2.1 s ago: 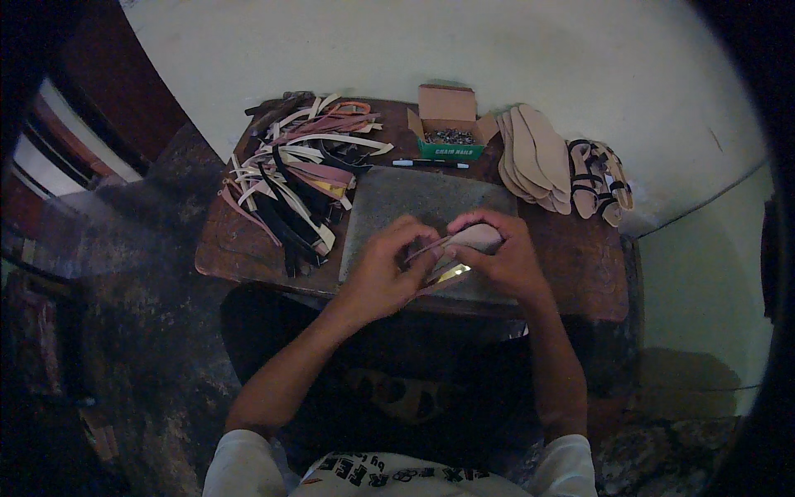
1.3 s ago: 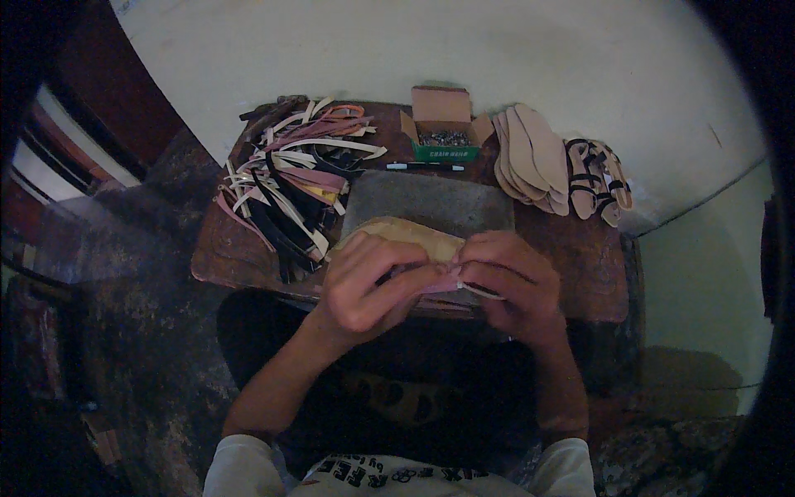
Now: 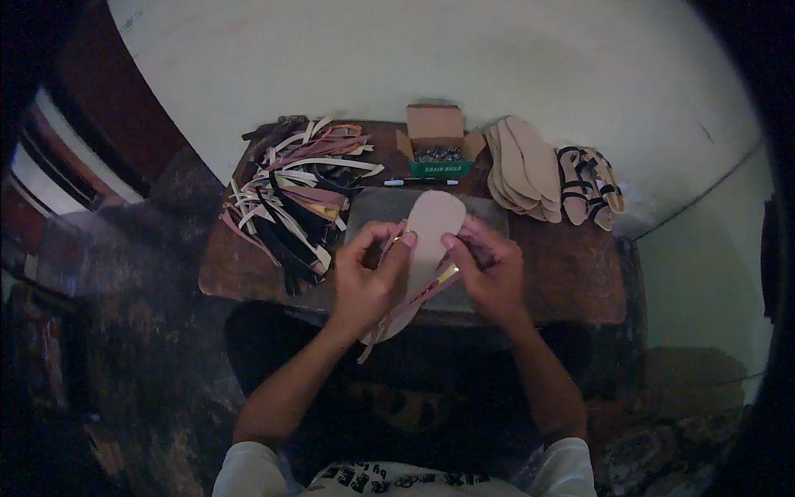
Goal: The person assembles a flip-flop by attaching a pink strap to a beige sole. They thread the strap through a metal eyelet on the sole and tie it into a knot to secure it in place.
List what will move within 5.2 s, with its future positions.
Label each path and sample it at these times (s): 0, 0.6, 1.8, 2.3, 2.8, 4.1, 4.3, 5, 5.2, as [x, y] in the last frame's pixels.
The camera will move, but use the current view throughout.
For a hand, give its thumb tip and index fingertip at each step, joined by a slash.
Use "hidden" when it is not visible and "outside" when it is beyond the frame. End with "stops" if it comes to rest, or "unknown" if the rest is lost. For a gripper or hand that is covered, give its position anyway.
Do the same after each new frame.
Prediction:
beige sandal sole: [419, 261] [415, 248] [406, 241] [419, 256] [432, 272] stops
pink Y-shaped strap: [407, 302] [401, 263] [389, 247] [397, 262] [411, 278] [415, 287] stops
left hand: [410, 241]/[407, 235] [394, 205]/[392, 216] [383, 205]/[379, 210] [402, 219]/[396, 222] [418, 245]/[406, 231] [430, 256]/[402, 264] stops
right hand: [445, 244]/[443, 219] [440, 217]/[447, 198] [442, 147]/[443, 145] [453, 224]/[449, 220] [458, 254]/[459, 247] [454, 260]/[459, 253] stops

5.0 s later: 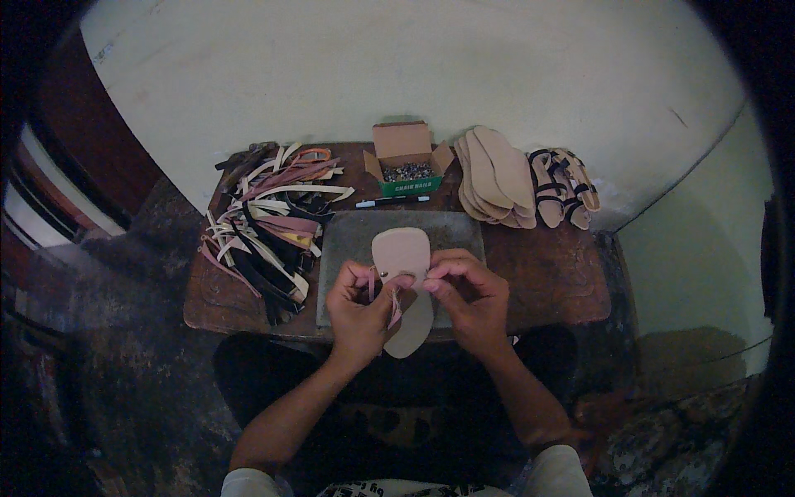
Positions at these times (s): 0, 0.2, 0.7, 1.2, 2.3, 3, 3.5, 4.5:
beige sandal sole: [411, 294] [413, 294] [411, 294] [413, 295] [380, 284] [395, 295] [407, 295] [410, 307]
pink Y-shaped strap: [395, 311] [395, 311] [397, 313] [399, 315] [390, 338] [412, 335] [418, 341] [433, 352]
small metal chair nail: hidden hidden [426, 272] [425, 276] [389, 242] [412, 259] [424, 271] [417, 281]
left hand: [403, 279]/[373, 287] [404, 279]/[375, 286] [404, 280]/[376, 291] [403, 281]/[381, 284] [370, 253]/[356, 268] [391, 266]/[378, 276] [402, 276]/[384, 279] [407, 283]/[397, 257]
right hand: [426, 285]/[430, 276] [429, 284]/[432, 275] [425, 283]/[430, 262] [428, 279]/[431, 265] [435, 282]/[428, 263] [433, 271]/[433, 258] [431, 272]/[425, 260] [429, 275]/[424, 260]

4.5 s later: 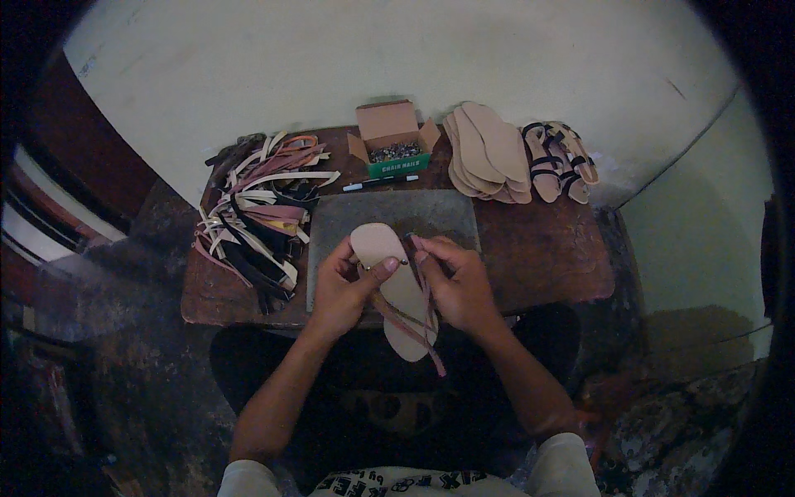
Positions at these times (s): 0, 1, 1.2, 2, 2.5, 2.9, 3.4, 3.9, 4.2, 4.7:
beige sandal sole: [399, 290] [401, 289] [403, 287] [406, 289] [407, 289] [406, 289] [403, 294] [406, 308] stops
pink Y-shaped strap: [425, 335] [428, 339] [426, 339] [435, 337] [434, 337] [437, 337] [433, 336] [442, 338] stops
left hand: [393, 264]/[384, 238] [391, 259]/[381, 239] [392, 262]/[384, 242] [393, 271]/[383, 251] [392, 269]/[381, 251] [395, 267]/[382, 251] [396, 261]/[388, 246] [394, 267]/[393, 267] stops
right hand: [417, 255]/[412, 240] [414, 260]/[412, 252] [416, 258]/[413, 252] [420, 257]/[415, 253] [421, 259]/[416, 255] [419, 259]/[416, 254] [405, 265]/[410, 257] [402, 269]/[406, 264] [404, 272]/[406, 269] [401, 271]/[403, 271]

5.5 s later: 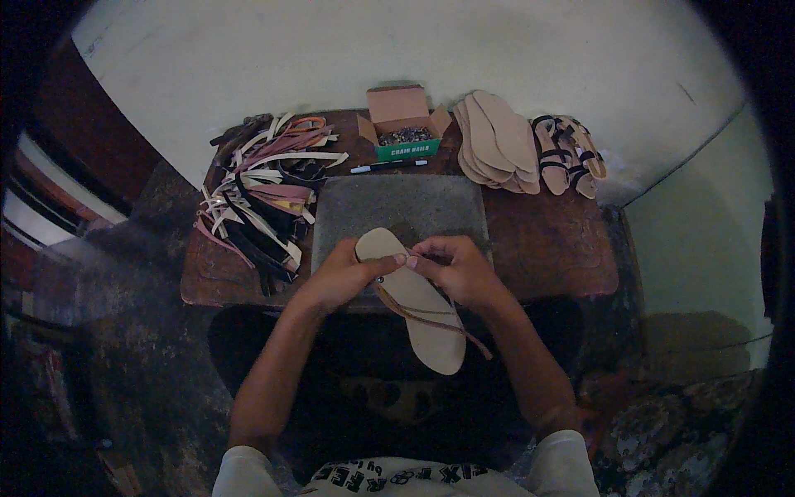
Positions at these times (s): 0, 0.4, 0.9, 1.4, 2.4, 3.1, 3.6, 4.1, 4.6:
beige sandal sole: [414, 298] [413, 302] [412, 303] [408, 303] [399, 268] [380, 253] stops
pink Y-shaped strap: [455, 326] [454, 329] [452, 329] [446, 335] [436, 278] [403, 270] [409, 254] [403, 267] [408, 262]
small metal chair nail: hidden hidden hidden [401, 260] [380, 226] [366, 209] [367, 211] hidden hidden
left hand: [401, 261]/[400, 260] [397, 262]/[394, 261] [392, 260]/[390, 259] [391, 255]/[393, 258] [368, 220]/[373, 227] [358, 203]/[356, 210] [359, 209]/[357, 212] stops
right hand: [407, 262]/[408, 260] [402, 261]/[403, 264] [401, 262]/[400, 264] [407, 254]/[404, 261] [417, 240]/[413, 239] [405, 288]/[408, 267] [413, 264]/[414, 246] [410, 284]/[405, 270] [411, 284]/[413, 276]

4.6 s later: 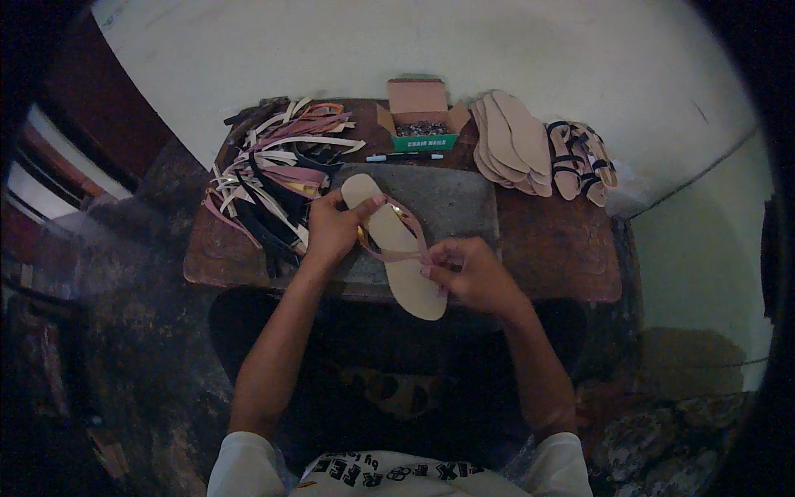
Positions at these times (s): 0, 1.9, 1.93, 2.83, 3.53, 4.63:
pink Y-shaped strap: [420, 253] [410, 263] [409, 263] [411, 250] [403, 251] [409, 231]
small metal chair nail: hidden [385, 199] [384, 199] [405, 192] [410, 187] [412, 186]
left hand: [379, 200]/[372, 199] [377, 188]/[361, 186] [378, 188]/[360, 185] [385, 273]/[373, 233] [386, 270]/[374, 234] [385, 270]/[377, 219]
right hand: [422, 276]/[424, 268] [417, 281]/[415, 278] [417, 282]/[415, 277] [410, 271]/[411, 260] [403, 281]/[405, 256] [411, 250]/[408, 234]

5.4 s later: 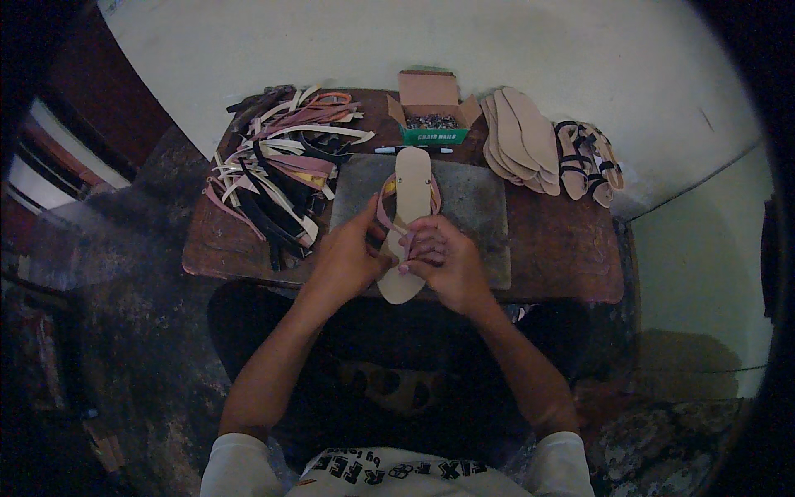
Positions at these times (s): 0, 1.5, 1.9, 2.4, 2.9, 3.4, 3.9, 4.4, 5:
pink Y-shaped strap: [404, 230] [406, 243] [409, 240] [410, 238] [425, 232] [413, 238] [416, 239] [414, 235] [410, 235]
small metal chair nail: [429, 181] [431, 182] [434, 182] [436, 181] [435, 181] [434, 182] [445, 186] stops
left hand: [393, 264]/[377, 198] [393, 262]/[384, 240] [394, 256]/[389, 232] [408, 235]/[405, 220] [420, 242]/[414, 233] [382, 205]/[376, 191] [406, 221]/[402, 206] [405, 221]/[396, 205] [410, 248]/[404, 226]
right hand: [403, 271]/[410, 230] [402, 276]/[413, 245] [402, 278]/[407, 257] [401, 276]/[407, 261] [401, 273]/[405, 259] [401, 273]/[407, 263] [400, 272]/[406, 263] [400, 267]/[405, 257] [406, 263]/[408, 252]

